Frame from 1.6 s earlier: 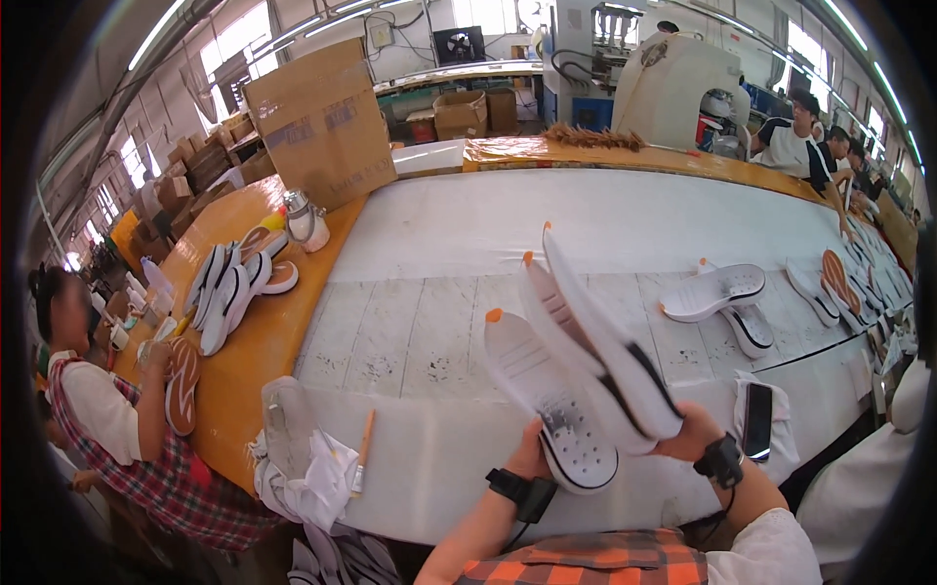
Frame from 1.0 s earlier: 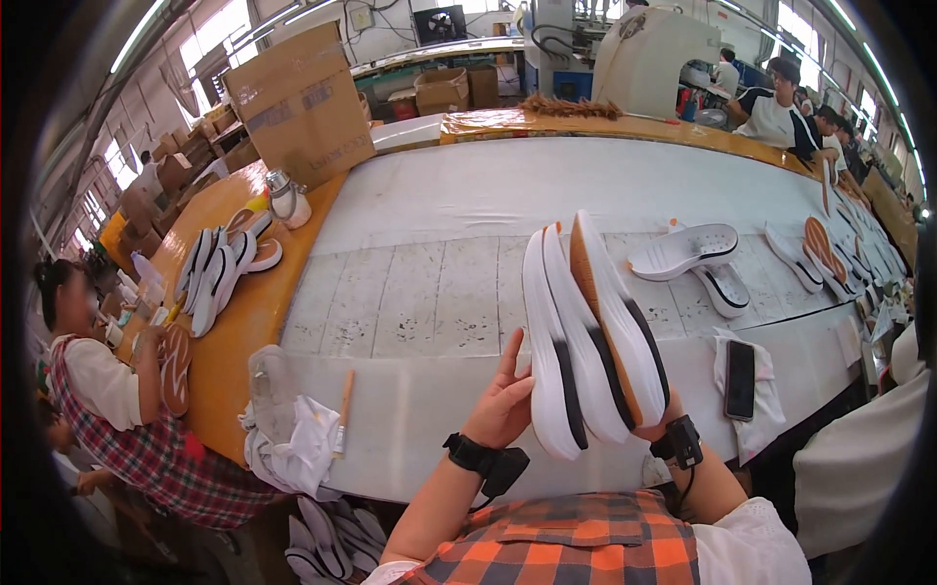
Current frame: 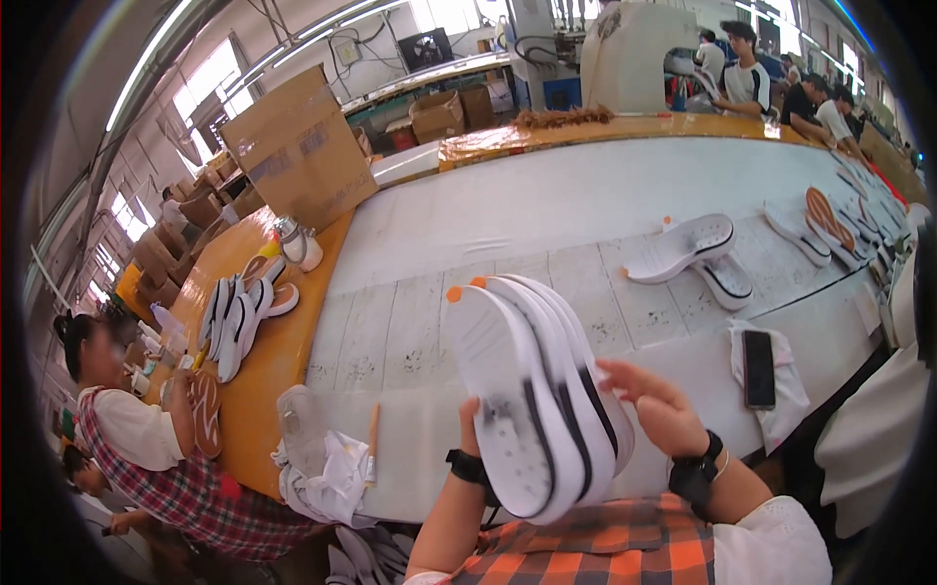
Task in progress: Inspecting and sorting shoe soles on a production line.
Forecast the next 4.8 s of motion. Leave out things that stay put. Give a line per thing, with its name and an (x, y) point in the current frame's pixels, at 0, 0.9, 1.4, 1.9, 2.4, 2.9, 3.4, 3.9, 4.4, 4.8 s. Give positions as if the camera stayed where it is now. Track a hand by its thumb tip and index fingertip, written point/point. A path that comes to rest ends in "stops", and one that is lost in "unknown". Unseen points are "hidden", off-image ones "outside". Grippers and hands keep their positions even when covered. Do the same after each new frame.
stack of white shoe soles: (568, 388) (551, 391) (550, 391) (555, 393) (617, 384) (614, 388) (566, 392) (502, 440) (237, 539) hidden
white sole with black stripe: (501, 402) (488, 410) (497, 406) (491, 416) (552, 403) (240, 302) hidden hidden hidden hidden
left hand: (473, 397)/(514, 384) (458, 399)/(499, 380) (490, 400)/(511, 397) (491, 411)/(513, 406) (534, 396)/(560, 395) (275, 360)/(309, 327) (535, 396)/(547, 385) (477, 412)/(517, 389) (244, 498)/(229, 484) (425, 399)/(452, 372)
right hand: (630, 414)/(611, 368) (614, 435)/(591, 392) (603, 468)/(593, 392) (612, 466)/(599, 396) (659, 406)/(626, 407) (665, 410)/(632, 411) (613, 460)/(606, 409) (584, 487)/(564, 429) (568, 460)/(557, 454) (612, 423)/(600, 418)

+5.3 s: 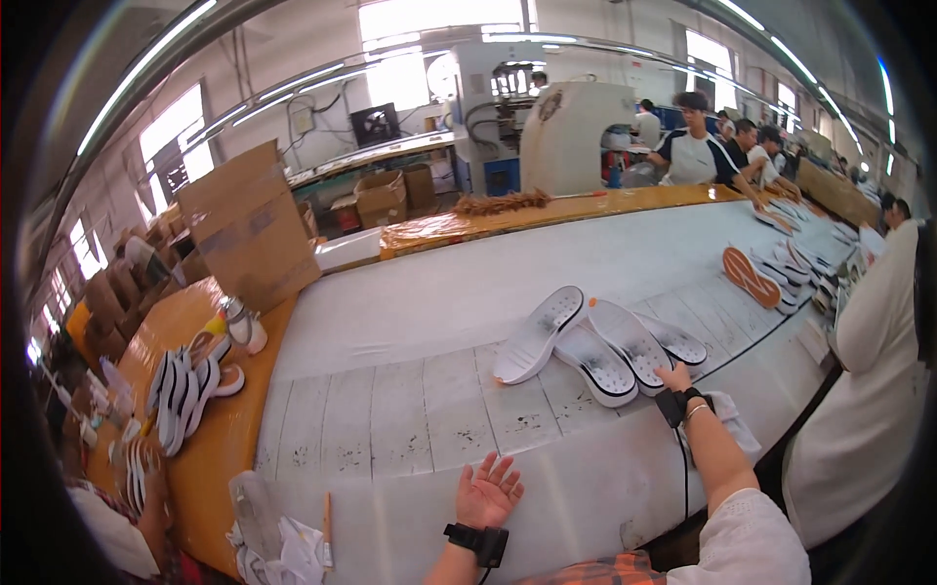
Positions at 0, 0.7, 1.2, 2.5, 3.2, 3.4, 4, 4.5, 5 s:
white sole with orange tread: (537, 335) (537, 335) (537, 335) (537, 335) (537, 335) (537, 335) (530, 462) (513, 454) (517, 450)
pair of white shoe soles: (618, 352) (562, 353) (524, 445) (508, 441) (443, 479) (438, 478) (216, 397) stops
left hand: (465, 466)/(492, 455) (473, 466)/(501, 455) (493, 471)/(521, 460) (486, 458)/(513, 453) (431, 471)/(463, 454) (411, 481)/(437, 466) (442, 475)/(457, 471) (499, 479)/(482, 442) (512, 506)/(480, 453)
right hand: (657, 368)/(667, 364) (583, 387)/(583, 372) (581, 484)/(566, 466) (579, 453)/(573, 446) (551, 556)/(527, 548) (565, 508)/(554, 502) (555, 496)/(560, 465) (542, 480)/(527, 468) (547, 488)/(534, 465)

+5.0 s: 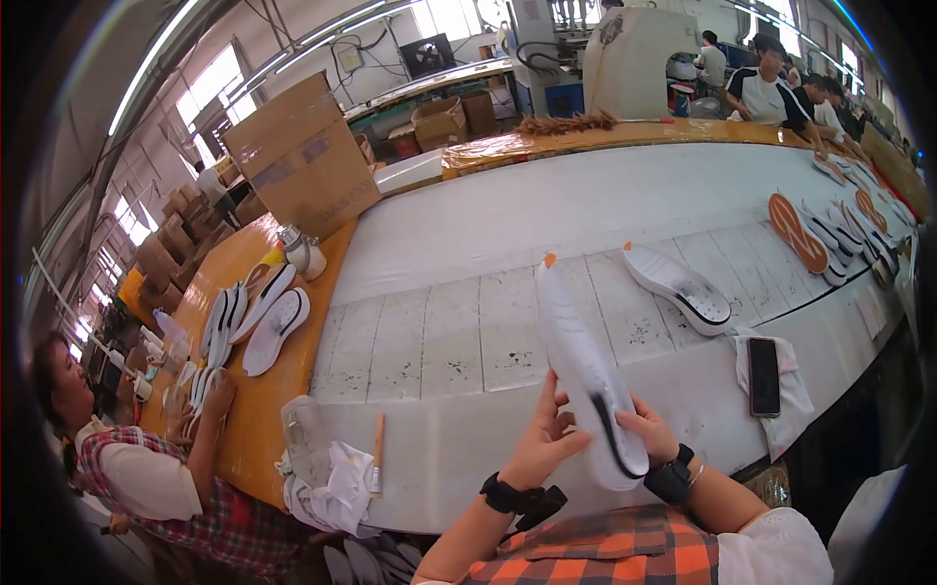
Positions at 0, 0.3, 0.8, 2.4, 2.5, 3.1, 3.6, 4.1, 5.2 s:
white sole with orange tread: (589, 373) (522, 380) (457, 378) hidden hidden hidden hidden hidden hidden
white sole with black stripe: (678, 288) (678, 288) (678, 288) (597, 331) (584, 351) (548, 357) (526, 376) (546, 381) (513, 412)
white sole with black stripe: hidden hidden hidden (670, 277) (670, 277) (632, 290) (563, 353) (596, 353) (556, 397)
left hand: (584, 431)/(554, 370) (506, 386)/(545, 366) (477, 405)/(502, 377) (519, 394)/(552, 387) (520, 393)/(553, 386) (531, 387)/(563, 380) (537, 406)/(533, 391) (566, 436)/(535, 376) (502, 405)/(526, 390)
right hand: (618, 415)/(606, 389) (615, 438)/(593, 402) (598, 458)/(581, 447) (640, 357)/(633, 366) (650, 346)/(645, 352) (664, 315)/(659, 320) (624, 392)/(601, 377) (629, 410)/(604, 410) (622, 440)/(592, 399)

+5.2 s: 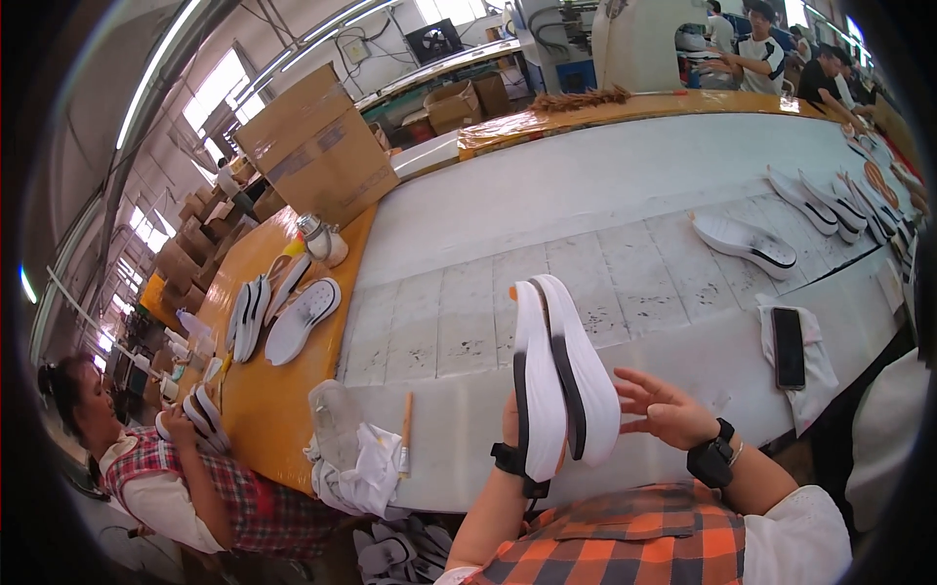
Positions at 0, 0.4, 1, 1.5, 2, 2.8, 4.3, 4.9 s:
white sole with black stripe: (537, 383) (535, 386) (556, 382) (528, 393) (464, 406) (578, 376) hidden hidden
white sole with black stripe: (581, 369) (577, 365) (597, 367) (583, 355) (522, 393) (616, 364) hidden hidden
left hand: (527, 380)/(551, 364) (534, 394)/(559, 380) (537, 380)/(563, 372) (527, 392)/(552, 377) (490, 406)/(526, 374) (597, 395)/(588, 373) (560, 368)/(577, 359) (565, 366)/(580, 357)
right hand: (649, 411)/(618, 370) (626, 466)/(606, 387) (633, 418)/(614, 378) (640, 419)/(618, 377) (593, 502)/(569, 416) (647, 404)/(639, 371) (723, 308)/(722, 296) (716, 273)/(720, 271)

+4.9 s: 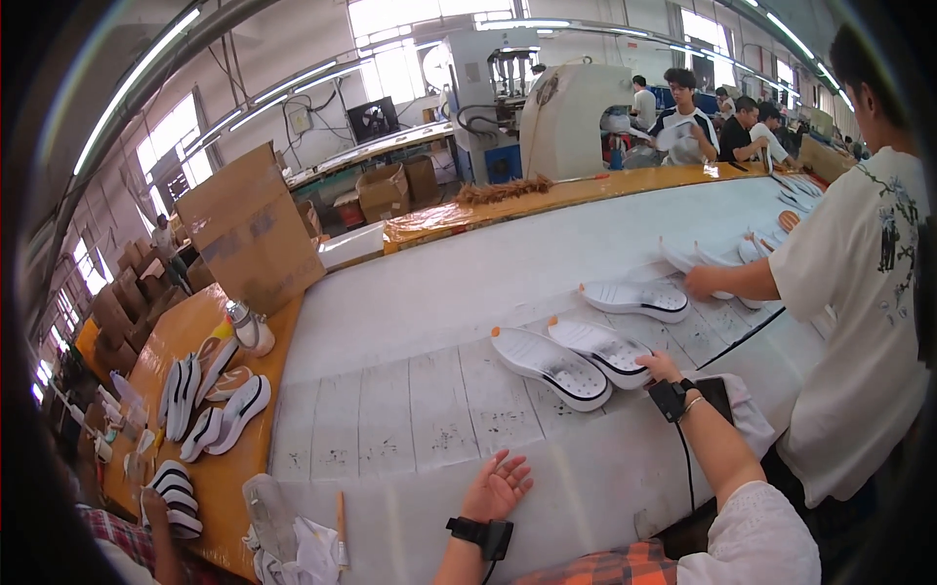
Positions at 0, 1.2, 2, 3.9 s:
white sole with black stripe: (550, 369) (517, 438) (455, 473) (212, 420)
white sole with black stripe: (600, 351) (552, 417) (500, 467) (225, 414)
left hand: (495, 462)/(509, 452) (529, 490)/(487, 439) (470, 468)/(491, 449) (231, 469)/(240, 447)
right hand: (645, 354)/(648, 351) (592, 457)/(564, 454) (565, 490)/(539, 449) (564, 514)/(540, 503)

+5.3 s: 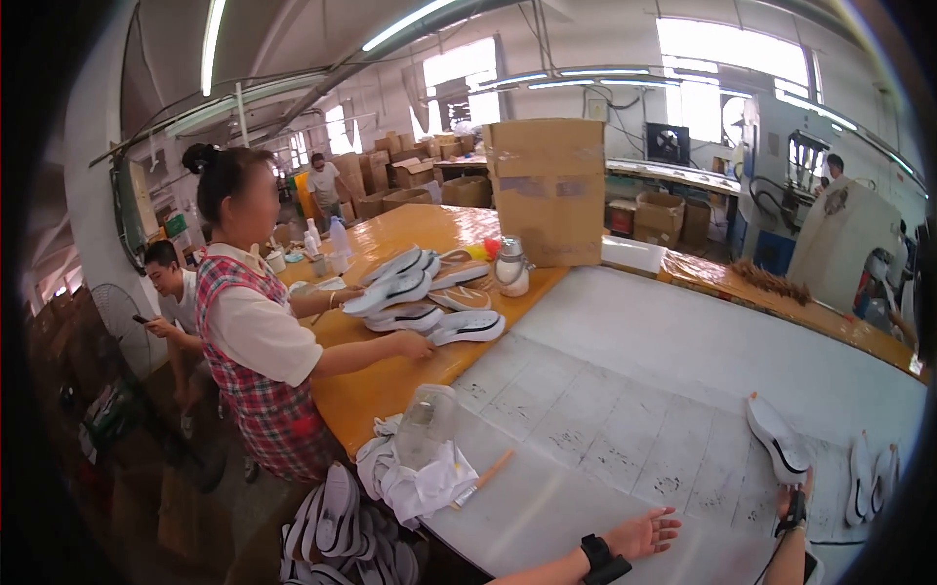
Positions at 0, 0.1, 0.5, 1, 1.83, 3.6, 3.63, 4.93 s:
white sole with orange tread: (777, 439) (770, 440) (748, 437) (737, 452) (690, 490) hidden hidden hidden
white sole with black stripe: hidden hidden hidden hidden (778, 452) (756, 447) (745, 445) (721, 507)
white sole with black stripe: hidden hidden hidden hidden (692, 424) (692, 424) (692, 424) (691, 517)
left hand: (659, 511)/(672, 510) (661, 510)/(676, 509) (651, 509)/(665, 509) (653, 509)/(668, 507) (644, 488)/(668, 487) (657, 521)/(670, 517) (652, 520)/(665, 516) (667, 557)/(672, 493)
right hand: (802, 472)/(795, 472) (789, 478)/(786, 474) (743, 470)/(736, 481) (732, 519)/(711, 513) (687, 569)/(704, 518) (779, 485)/(788, 485) (768, 480)/(775, 482) (713, 564)/(691, 554)

